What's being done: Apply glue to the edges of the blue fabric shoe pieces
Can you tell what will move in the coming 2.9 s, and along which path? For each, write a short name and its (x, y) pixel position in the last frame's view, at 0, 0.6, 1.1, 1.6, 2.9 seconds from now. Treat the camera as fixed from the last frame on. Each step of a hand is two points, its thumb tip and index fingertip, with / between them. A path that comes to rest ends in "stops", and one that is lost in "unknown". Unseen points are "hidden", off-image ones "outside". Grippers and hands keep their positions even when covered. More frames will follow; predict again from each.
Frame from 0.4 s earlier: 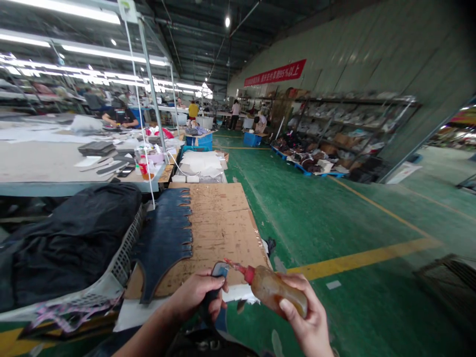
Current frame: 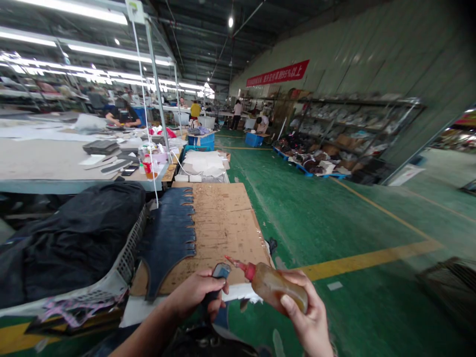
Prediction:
glue squeeze bottle with red nozzle: (274, 288) (283, 286) (276, 304) (275, 292) (264, 293)
blue fabric shoe piece: (216, 300) (215, 304) (183, 287) (180, 287) (208, 308)
left hand: (228, 281)/(227, 294) (228, 275)/(229, 285) (210, 281)/(224, 267) (207, 284)/(223, 269) (225, 274)/(224, 284)
right hand: (281, 297)/(280, 281) (294, 293)/(290, 278) (289, 305)/(281, 291) (285, 293)/(281, 283) (271, 296)/(269, 284)

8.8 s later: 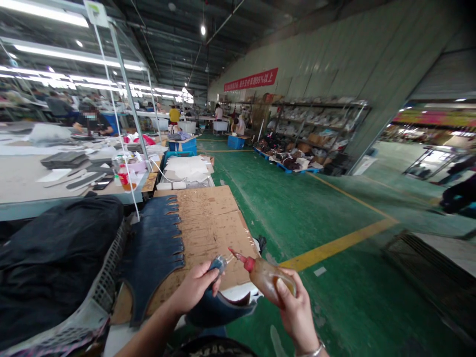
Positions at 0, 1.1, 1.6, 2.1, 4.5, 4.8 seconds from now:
glue squeeze bottle with red nozzle: (269, 280) (264, 288) (266, 289) (260, 293) hidden (194, 296)
blue fabric shoe piece: (211, 305) (186, 279) (189, 274) (206, 272) (203, 260) (189, 272)
left hand: (221, 267)/(221, 281) (204, 273)/(219, 268) (204, 273)/(219, 268) (197, 270)/(219, 268) (187, 244)/(189, 252) (180, 273)/(199, 279)
right hand: (276, 281)/(276, 274) (275, 286)/(273, 280) (275, 287)/(272, 283) (274, 293)/(269, 286) (213, 277)/(213, 258) (199, 288)/(195, 272)

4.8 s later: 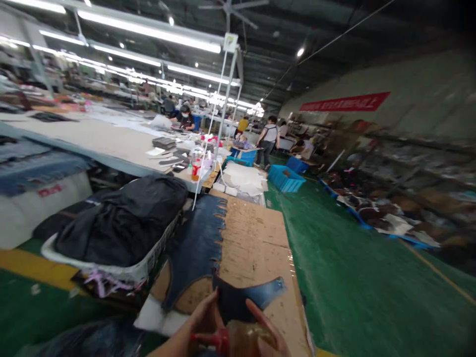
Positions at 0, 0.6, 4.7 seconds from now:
glue squeeze bottle with red nozzle: (244, 340) (197, 297) hidden
blue fabric shoe piece: (239, 299) (182, 288) hidden
left hand: (228, 292)/(244, 313) (181, 275)/(177, 274) unknown
right hand: (255, 338)/(246, 305) (205, 289)/(203, 287) unknown

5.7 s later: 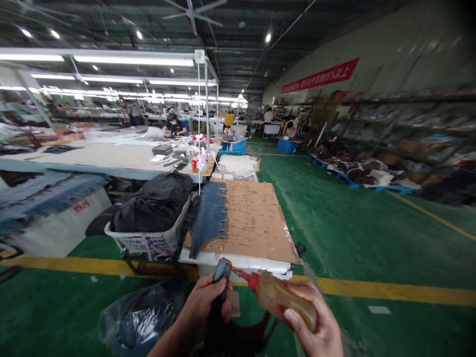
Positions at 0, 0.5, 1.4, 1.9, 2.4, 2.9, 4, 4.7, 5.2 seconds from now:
glue squeeze bottle with red nozzle: (282, 300) (288, 299) (316, 333) (320, 315) (309, 336) (300, 312) (255, 324) (264, 309) (269, 301)
blue fabric shoe piece: (217, 303) (227, 318) (235, 347) (239, 308) (226, 297) (223, 294) (230, 304) (230, 293) (217, 286)
left hand: (226, 277)/(229, 289) (236, 291)/(237, 304) (245, 310)/(244, 322) (241, 313)/(245, 312) (229, 302)/(237, 296) (229, 305)/(239, 295) (251, 280)/(256, 286) (210, 297)/(223, 295) (214, 271)/(216, 264)
right hand: (288, 312)/(290, 295) (294, 310)/(294, 294) (324, 348)/(317, 323) (336, 317)/(322, 298) (325, 332)/(306, 313) (313, 311)/(301, 297) (264, 330)/(256, 302) unknown

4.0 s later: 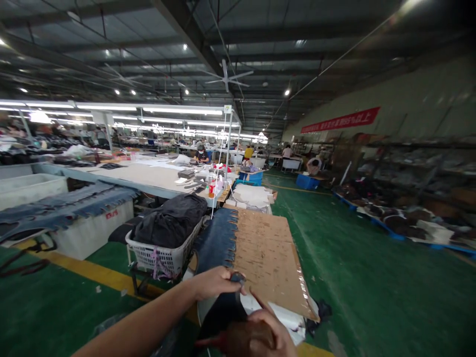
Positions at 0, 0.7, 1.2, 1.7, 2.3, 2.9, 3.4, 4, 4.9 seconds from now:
glue squeeze bottle with red nozzle: (244, 340) (256, 335) (264, 331) (269, 314) (270, 309) (267, 311) (266, 311) (271, 316) (281, 308)
blue fabric shoe piece: (223, 311) (225, 310) (214, 296) (215, 310) (215, 330) (213, 334) (212, 336) (212, 338) (217, 301)
left hand: (244, 290)/(249, 299) (207, 307)/(219, 312) (214, 279)/(216, 276) (222, 286)/(224, 293) (228, 300)/(231, 308) (228, 302)/(229, 312) (228, 303)/(229, 312) (225, 300)/(226, 311) (222, 300)/(228, 301)

